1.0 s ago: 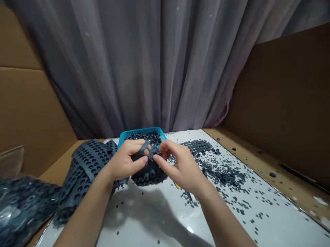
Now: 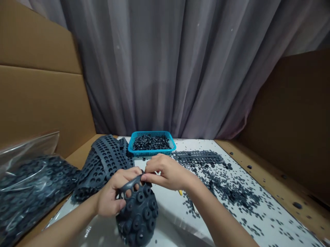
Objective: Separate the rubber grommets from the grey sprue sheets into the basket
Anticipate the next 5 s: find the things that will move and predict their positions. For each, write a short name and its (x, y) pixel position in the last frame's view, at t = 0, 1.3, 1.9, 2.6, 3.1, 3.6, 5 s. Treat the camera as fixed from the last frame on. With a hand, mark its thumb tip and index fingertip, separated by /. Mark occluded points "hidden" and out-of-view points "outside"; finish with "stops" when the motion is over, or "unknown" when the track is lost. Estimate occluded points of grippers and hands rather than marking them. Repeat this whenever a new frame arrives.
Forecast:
grey rubber sprue sheet with grommets: (137, 209) (150, 176) (148, 166) (150, 173) (144, 174) (147, 171) (148, 175)
left hand: (132, 204)/(124, 204) (146, 142)/(144, 155) (145, 143)/(144, 158) (148, 147)/(143, 160) (144, 145)/(135, 155) (146, 146)/(136, 156) (144, 139)/(139, 151)
right hand: (142, 179)/(152, 184) (151, 147)/(154, 153) (170, 136)/(167, 145) (160, 141)/(160, 151) (166, 134)/(164, 149) (171, 132)/(162, 138) (160, 139)/(160, 149)

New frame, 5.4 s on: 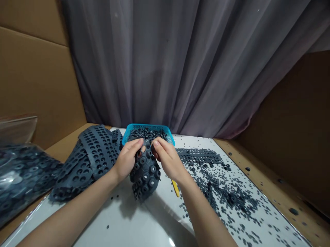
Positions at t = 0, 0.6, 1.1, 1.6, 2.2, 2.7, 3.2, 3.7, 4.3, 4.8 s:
grey rubber sprue sheet with grommets: (145, 173) (143, 179) (137, 175) (138, 182) (133, 189) (146, 195) (147, 181) (141, 174) (142, 180) (140, 180)
left hand: (144, 139)/(141, 153) (148, 144)/(138, 154) (140, 144)/(132, 155) (142, 146)/(130, 158) (134, 152)/(122, 159) (153, 145)/(145, 164) (142, 136)/(133, 156) (149, 147)/(140, 164) (152, 142)/(143, 162) unknown
right hand: (154, 141)/(153, 152) (152, 143)/(157, 153) (154, 142)/(157, 153) (146, 147)/(149, 157) (151, 152)/(156, 161) (149, 154)/(154, 164) (164, 137)/(163, 149) (149, 150)/(155, 158) (149, 151)/(149, 165) (163, 140)/(165, 151)

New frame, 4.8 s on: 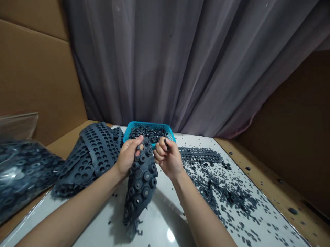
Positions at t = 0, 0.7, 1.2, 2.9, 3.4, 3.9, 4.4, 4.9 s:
grey rubber sprue sheet with grommets: (142, 178) (139, 177) (130, 192) (131, 187) (128, 185) (122, 188) (131, 193) (136, 189)
right hand: (165, 139)/(167, 149) (158, 127)/(157, 131) (145, 159)/(156, 164) (163, 137)/(164, 150) (154, 132)/(157, 130) (142, 144)/(148, 150) (146, 148)/(152, 158) (152, 141)/(156, 149)

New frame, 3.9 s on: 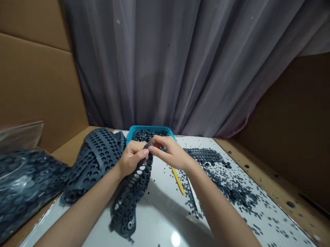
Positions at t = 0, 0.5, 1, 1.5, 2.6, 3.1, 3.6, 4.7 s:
grey rubber sprue sheet with grommets: (133, 189) (143, 192) (145, 189) (146, 181) (141, 166) (143, 176) (145, 170) (149, 197)
left hand: (148, 147)/(144, 162) (155, 143)/(144, 166) (152, 141)/(147, 157) (151, 138)/(141, 159) (141, 132)/(137, 144) (153, 141)/(145, 154) (144, 134)/(144, 143) unknown
right hand: (148, 147)/(155, 152) (153, 151)/(159, 159) (158, 144)/(161, 151) (156, 145)/(161, 155) (158, 146)/(157, 158) (147, 154)/(146, 161) (172, 136)/(175, 150) (158, 154)/(163, 162)

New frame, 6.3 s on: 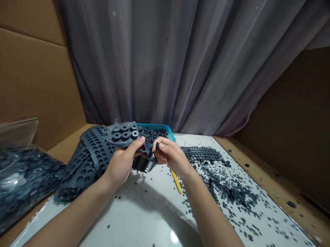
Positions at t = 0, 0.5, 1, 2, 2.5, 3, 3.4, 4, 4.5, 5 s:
grey rubber sprue sheet with grommets: (133, 143) (142, 157) (147, 161) (161, 189) (162, 188) (149, 193) (147, 203) (131, 202) (149, 211) (145, 179)
left hand: (146, 136)/(143, 140) (147, 142)/(145, 150) (148, 141)/(142, 156) (141, 142)/(130, 160) (140, 143)/(130, 160) (135, 136)/(129, 155) (138, 176)/(138, 184) (154, 245)/(148, 227) (148, 169)/(140, 189) (139, 139)/(140, 150)
right hand: (158, 143)/(155, 150) (152, 154)/(153, 161) (149, 151)/(158, 159) (158, 142)/(155, 152) (158, 142)/(161, 156) (170, 131)/(173, 145) (167, 192)/(160, 196) (145, 225)/(147, 227) (149, 179)/(151, 192) (161, 145)/(161, 154)

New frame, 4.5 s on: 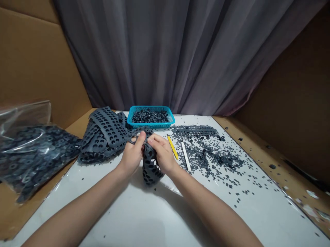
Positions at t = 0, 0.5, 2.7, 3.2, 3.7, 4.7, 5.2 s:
grey rubber sprue sheet with grommets: (150, 159) (146, 143) hidden (133, 130) (141, 150) (147, 137) (151, 130)
left hand: (147, 132)/(143, 147) (139, 112)/(141, 121) unknown
right hand: (149, 138)/(150, 147) (158, 116)/(159, 124) (154, 149)/(152, 153) (136, 131)/(142, 130) (135, 135)/(138, 141) (173, 104)/(167, 115) (152, 117)/(156, 127)

